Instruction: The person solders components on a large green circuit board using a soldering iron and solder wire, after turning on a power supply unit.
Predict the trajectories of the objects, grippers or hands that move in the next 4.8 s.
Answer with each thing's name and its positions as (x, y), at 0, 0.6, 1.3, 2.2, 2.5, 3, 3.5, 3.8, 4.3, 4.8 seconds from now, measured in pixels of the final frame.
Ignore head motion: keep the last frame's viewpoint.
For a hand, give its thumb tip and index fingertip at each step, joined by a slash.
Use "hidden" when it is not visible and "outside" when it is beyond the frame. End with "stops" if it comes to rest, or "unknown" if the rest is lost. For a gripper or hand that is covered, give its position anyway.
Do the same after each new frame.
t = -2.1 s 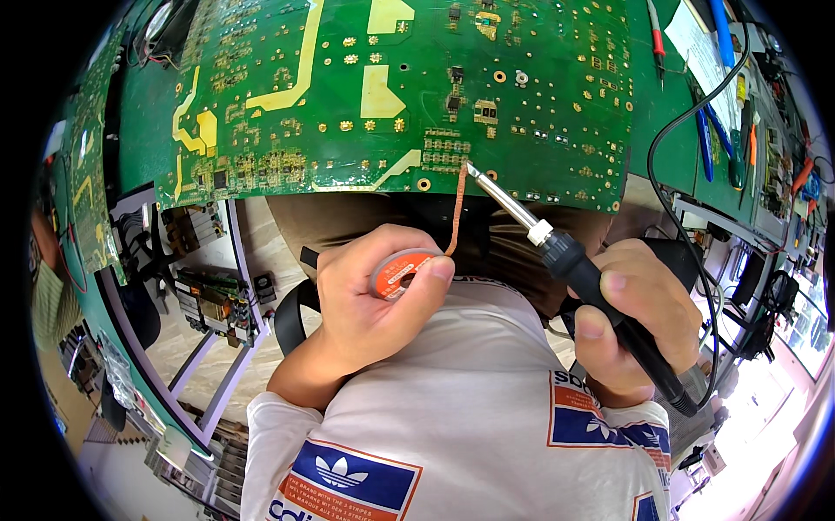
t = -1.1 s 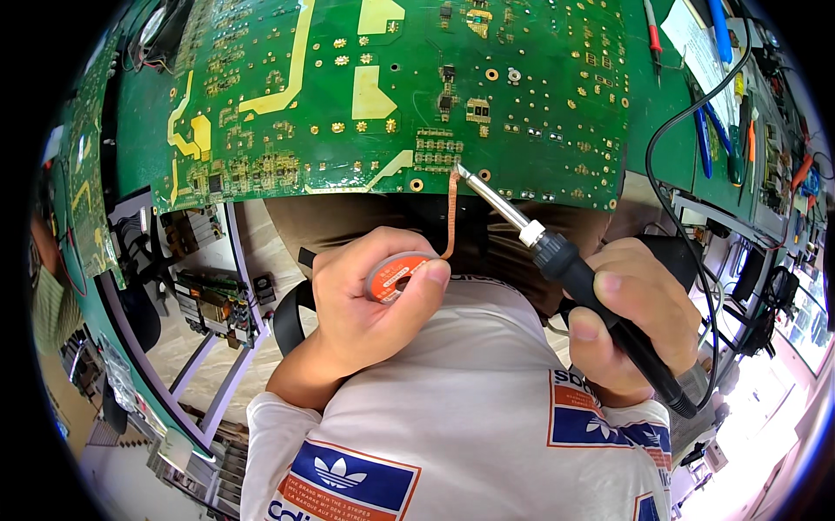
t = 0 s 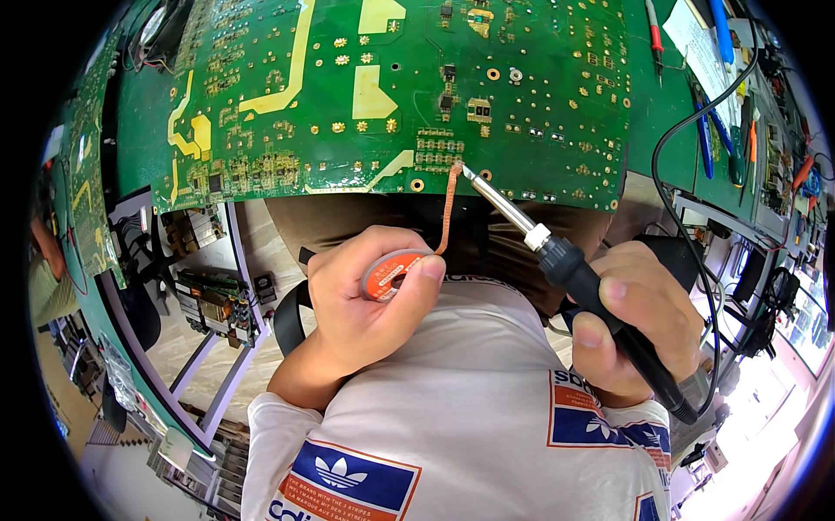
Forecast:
black-handled soldering iron: (573, 275) (569, 273) (605, 276) (578, 281) (571, 277) (570, 275) (567, 275) (583, 298) (579, 267) (570, 260)
orange spool of copper desoldering wick: (397, 275) (400, 277) (375, 285) (399, 278) (401, 277) (407, 279) (404, 281) (404, 286) (392, 272) (397, 269)
left hand: (435, 260)/(424, 256) (438, 262)/(426, 256) (414, 268)/(402, 261) (433, 267)/(422, 259) (437, 264)/(425, 258) (443, 269)/(433, 260) (438, 269)/(428, 261) (436, 272)/(425, 267) (431, 259)/(418, 253) (429, 253)/(420, 252)
right hand: (565, 317)/(607, 285) (561, 313)/(601, 283) (594, 319)/(644, 293) (569, 322)/(613, 288) (564, 317)/(604, 284) (564, 315)/(601, 285) (562, 314)/(602, 287) (572, 336)/(621, 314) (573, 309)/(617, 280) (565, 301)/(602, 271)

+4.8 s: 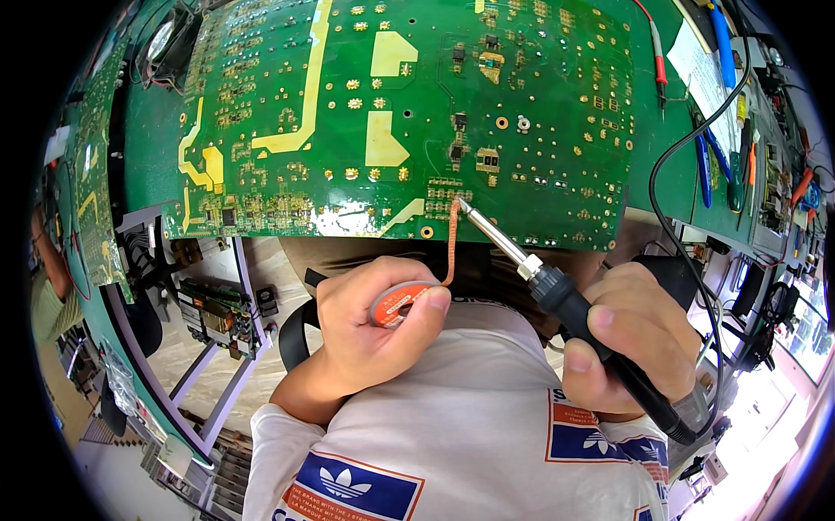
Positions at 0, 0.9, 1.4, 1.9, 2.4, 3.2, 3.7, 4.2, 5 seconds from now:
black-handled soldering iron: (568, 305) (568, 305) (565, 305) (564, 305) (565, 305) (575, 310) (569, 305) (566, 304) (585, 309)
right hand: (561, 340)/(596, 317) (560, 340)/(595, 317) (558, 343)/(594, 316) (559, 340)/(593, 317) (559, 342)/(595, 316) (571, 349)/(609, 323) (563, 342)/(599, 315) (559, 342)/(598, 313) (575, 350)/(622, 324)

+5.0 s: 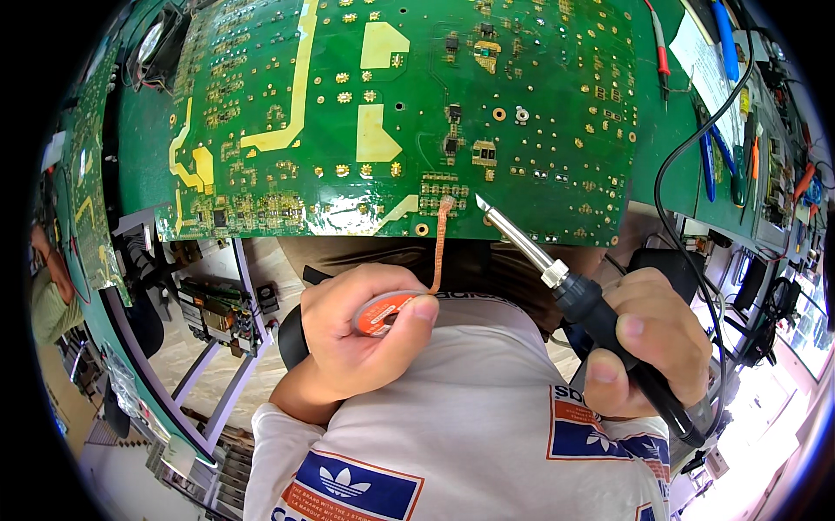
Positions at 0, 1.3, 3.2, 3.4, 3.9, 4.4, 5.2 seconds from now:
black-handled soldering iron: (587, 309) (574, 306) (570, 304) (569, 309) (606, 311) (577, 300) (570, 299)
orange spool of copper desoldering wick: (388, 311) (392, 305) hidden (395, 307) (353, 303) (345, 299) (347, 299)
right hand: (576, 350)/(626, 325) (569, 346)/(610, 321) (561, 342)/(602, 313) (562, 350)/(602, 322) (590, 360)/(645, 332) (573, 342)/(614, 313) (568, 338)/(605, 310)

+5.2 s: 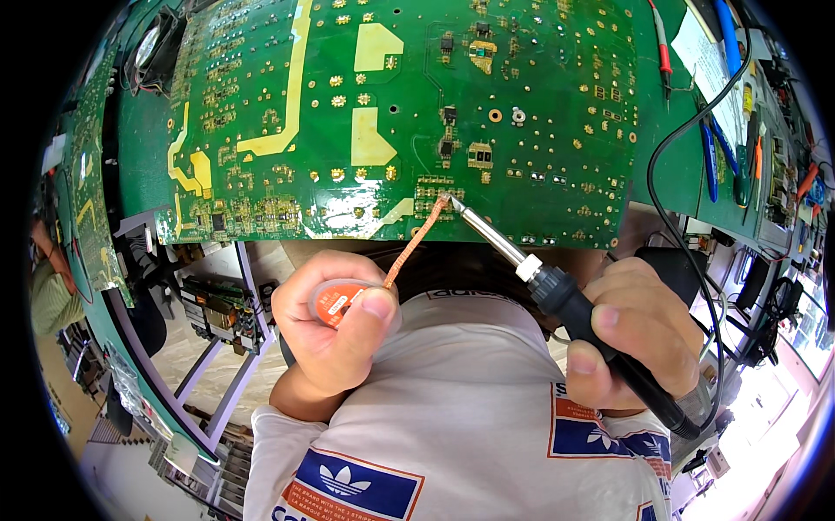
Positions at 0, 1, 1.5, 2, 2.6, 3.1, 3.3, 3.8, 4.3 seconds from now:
black-handled soldering iron: (568, 303) (565, 306) (648, 307) (681, 298) (692, 297) (730, 323) (791, 334) hidden hidden
orange spool of copper desoldering wick: (346, 301) (353, 313) (329, 350) (297, 354) (258, 371) (125, 284) (128, 188) (146, 130) (144, 129)
left hand: (377, 294)/(367, 282) (386, 303)/(377, 295) (376, 346)/(357, 325) (333, 358)/(314, 323) (283, 375)/(264, 333) (111, 270)/(117, 254) (116, 179)/(117, 169) (141, 130)/(129, 121) (137, 131)/(125, 126)
right hand: (566, 342)/(603, 316) (564, 344)/(598, 321) (638, 369)/(687, 326) (690, 368)/(723, 302) (699, 359)/(728, 299) (716, 326)/(736, 275) (755, 307)/(759, 245) (825, 257)/(808, 190) unknown

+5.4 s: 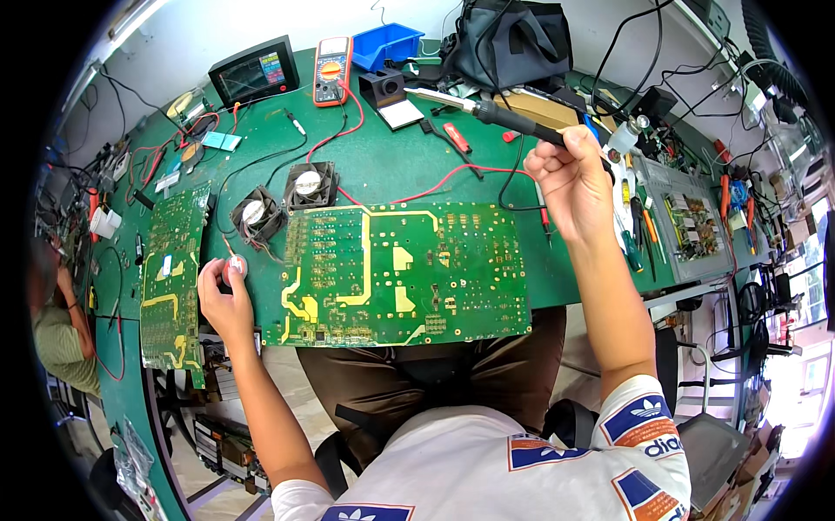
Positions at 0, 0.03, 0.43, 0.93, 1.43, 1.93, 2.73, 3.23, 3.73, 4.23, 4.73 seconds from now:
black-handled soldering iron: (502, 116) (501, 111) (447, 86) (406, 85) (401, 82) (394, 82) stops
left hand: (229, 269)/(221, 262) (229, 269)/(221, 263) (231, 267)/(223, 262) (234, 271)/(225, 264) (237, 269)/(227, 263) (236, 270)/(230, 264) (240, 272)/(224, 261) stops
right hand: (572, 132)/(560, 129) (568, 129)/(556, 125) (477, 87)/(464, 82) (429, 82)/(422, 80) (413, 91)/(422, 80) (437, 165)/(439, 159) outside outside outside outside (542, 201)/(534, 191)

